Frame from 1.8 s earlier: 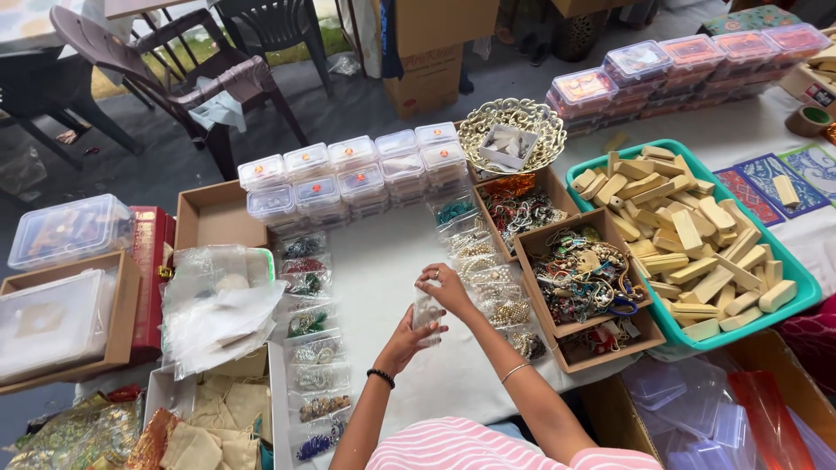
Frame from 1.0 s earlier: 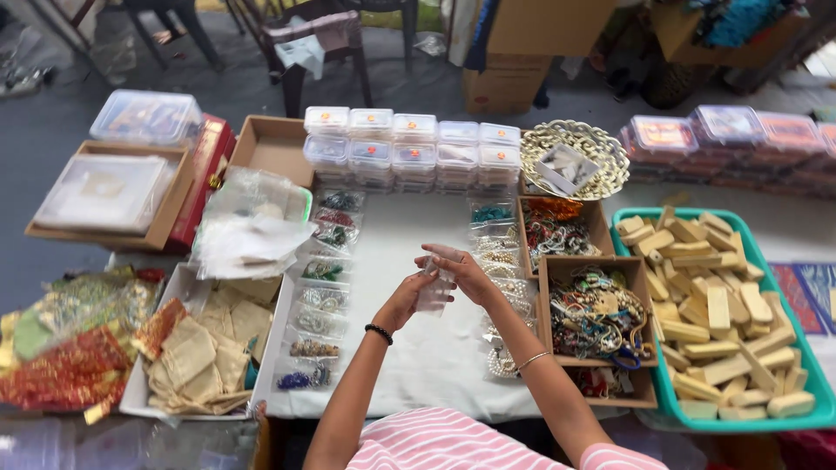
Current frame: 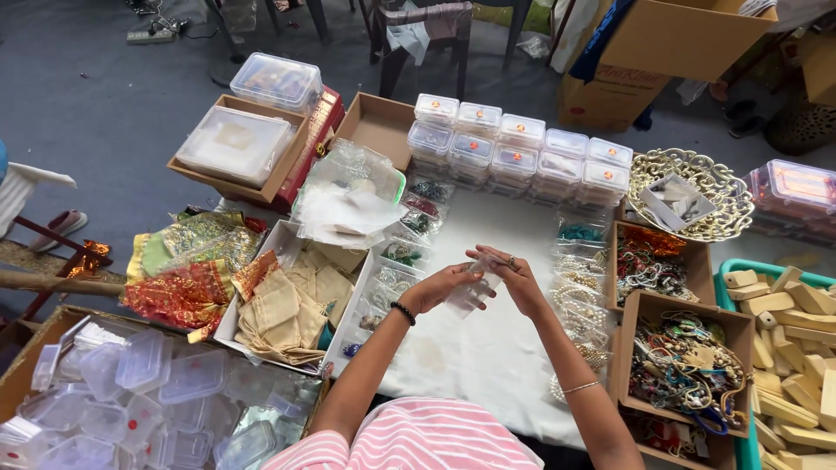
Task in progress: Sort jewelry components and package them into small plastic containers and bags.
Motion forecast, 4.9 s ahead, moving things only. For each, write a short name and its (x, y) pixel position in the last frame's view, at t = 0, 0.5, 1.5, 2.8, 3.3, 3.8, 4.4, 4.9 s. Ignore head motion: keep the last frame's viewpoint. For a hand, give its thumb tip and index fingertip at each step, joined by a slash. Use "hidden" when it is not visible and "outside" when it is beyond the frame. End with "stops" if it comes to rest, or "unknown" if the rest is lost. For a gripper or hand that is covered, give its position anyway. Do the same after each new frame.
small clear bag with pale bead jewelry: (470, 287) (478, 258) (465, 279) (534, 296) (516, 276) (506, 275) (529, 261) (523, 258)
left hand: (481, 273)/(491, 274) (477, 263)/(484, 255) (463, 252)/(476, 249) (198, 355)/(151, 363) (160, 410)/(112, 419) (156, 420)/(151, 427) (116, 417)/(84, 417) (57, 445)/outside
right hand: (492, 263)/(477, 246) (481, 253)/(468, 248) (464, 305)/(458, 245) (536, 307)/(536, 302) (519, 290)/(520, 289) (511, 288)/(517, 285) (532, 274)/(539, 271) (531, 272)/(537, 268)

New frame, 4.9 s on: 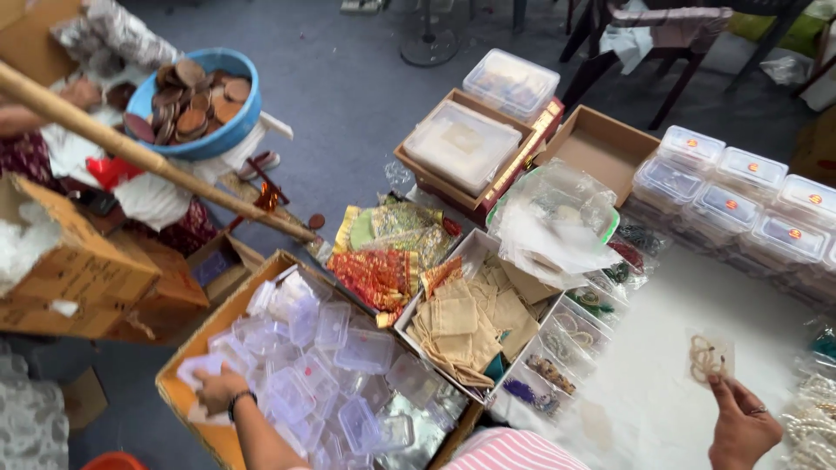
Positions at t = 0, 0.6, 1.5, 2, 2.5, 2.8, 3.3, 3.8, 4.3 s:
small clear bag with pale bead jewelry: (709, 359) (684, 347) (669, 334) (605, 347) (649, 346) (693, 355) (737, 387) (803, 409) (793, 408)
clear hinged container with red sticker: (209, 376) (200, 368) (368, 348) (485, 334) (619, 335) (665, 349) (704, 366) (671, 335) (673, 339)
left hand: (226, 361)/(199, 372) (235, 360)/(214, 353) unknown
right hand: (716, 380)/(726, 378) (696, 367)/(704, 364) (677, 356)/(687, 352) (620, 363)/(612, 355) (658, 362)/(649, 358) (695, 373)/(680, 363) (750, 409)/(725, 380) (783, 423)/(761, 407) (779, 421)/(757, 410)

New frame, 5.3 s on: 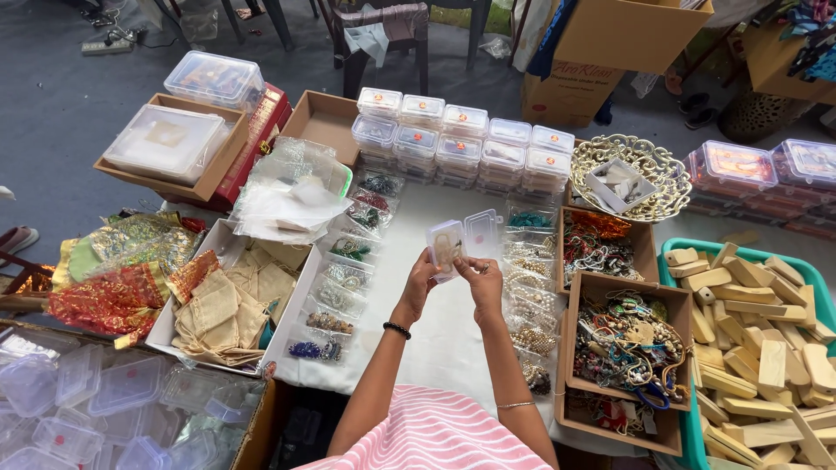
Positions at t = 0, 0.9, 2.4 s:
small clear bag with pale bead jewelry: (445, 249) (452, 266) (450, 273)
clear hinged container with red sticker: (447, 251) (452, 264) (450, 272)
right hand: (457, 259)/(465, 259) (474, 264)/(472, 262) (461, 284)/(458, 266)

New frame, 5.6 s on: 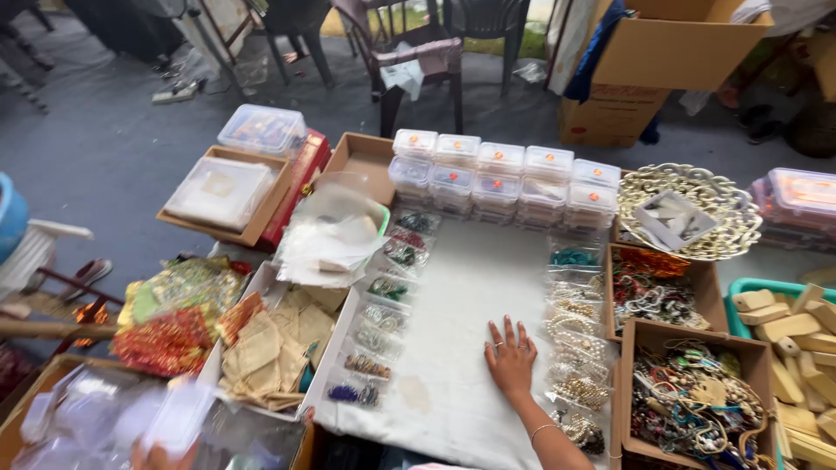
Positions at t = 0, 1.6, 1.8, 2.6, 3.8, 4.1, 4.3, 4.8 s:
small plain clear plastic container: hidden hidden hidden (385, 341) (506, 262) (503, 267) (505, 260) (505, 260)
thin white bead necklace: hidden hidden hidden (659, 279) (520, 290) (512, 286) (501, 316) (503, 288)
right hand: (488, 346)/(492, 322) (590, 293)/(589, 288) (652, 297)/(656, 297) (666, 268)/(657, 269) (515, 281)/(523, 274) (509, 287)/(516, 275) (519, 281)/(521, 270) (531, 275)/(532, 272)

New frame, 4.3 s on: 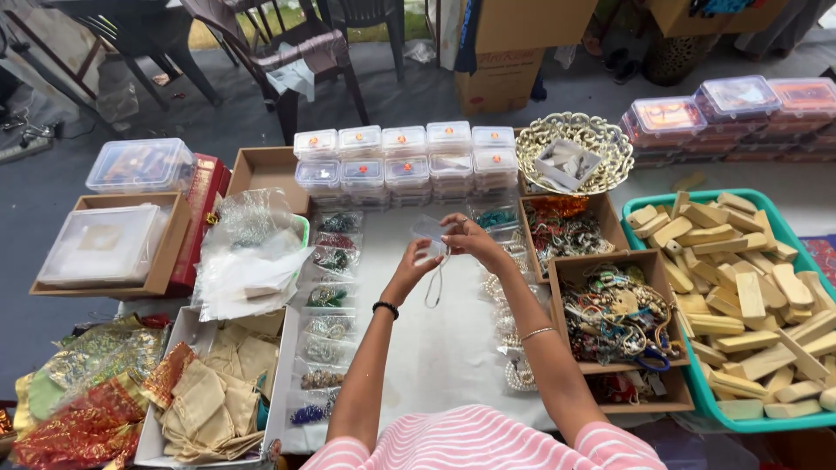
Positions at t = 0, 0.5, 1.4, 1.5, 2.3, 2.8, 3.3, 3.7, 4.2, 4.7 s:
thin white bead necklace: (435, 274) (432, 247) (428, 252) (426, 252) (418, 247) (408, 268) (401, 274) (429, 303) (369, 239) (441, 242)
clear plastic pouch: hidden hidden hidden hidden hidden hidden (273, 209) (250, 194) (330, 216) (418, 263)
left hand: (437, 254)/(434, 244) (400, 258)/(406, 257) (404, 238)/(422, 257) (396, 234)/(415, 249) (420, 257)/(422, 254) (403, 267)/(403, 268) (295, 211)/(284, 206) (257, 195)/(251, 195) (337, 208)/(333, 210) (402, 249)/(393, 251)
right hand: (442, 236)/(443, 226) (453, 228)/(454, 225) (434, 244)/(433, 242) (432, 251)/(432, 249) (419, 254)/(409, 237) (410, 264)/(405, 250) (405, 269)/(399, 259) (420, 304)/(419, 296) (360, 242)/(364, 235) (433, 260)/(431, 246)

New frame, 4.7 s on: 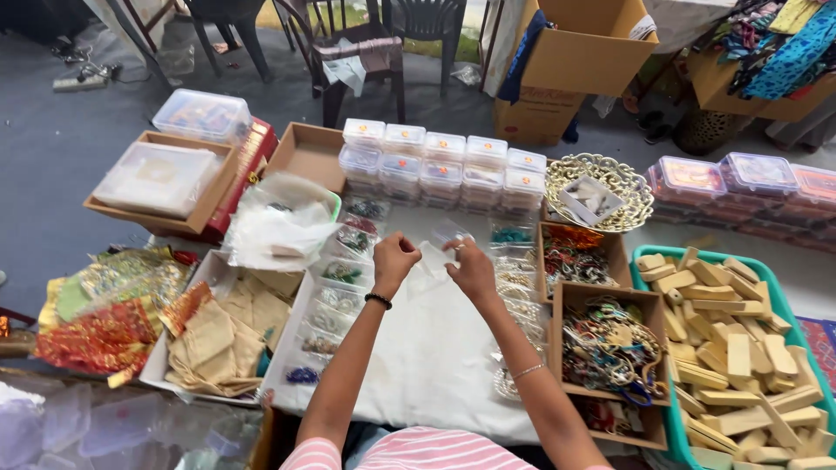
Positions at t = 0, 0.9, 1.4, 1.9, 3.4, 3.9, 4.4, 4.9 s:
thin white bead necklace: (456, 251) (448, 261) (448, 255) (434, 265) (449, 287) (455, 292) (446, 281) (443, 288)
clear plastic pouch: (430, 265) (426, 268) (444, 249) (443, 228) (479, 275) (476, 278) (468, 274) (465, 277)
left hand: (417, 249)/(409, 249) (437, 246)/(426, 245) (446, 254)/(437, 254) (436, 263)/(444, 260) (456, 253)/(466, 243) (446, 247)/(456, 257) (447, 249)/(456, 250) (445, 263)/(451, 260)
right hand: (445, 265)/(445, 252) (449, 271)/(444, 274) (454, 263)/(452, 247) (468, 253)/(463, 245) (510, 265)/(507, 256) (518, 265)/(502, 260) (496, 266)/(497, 259) (491, 270)/(488, 263)

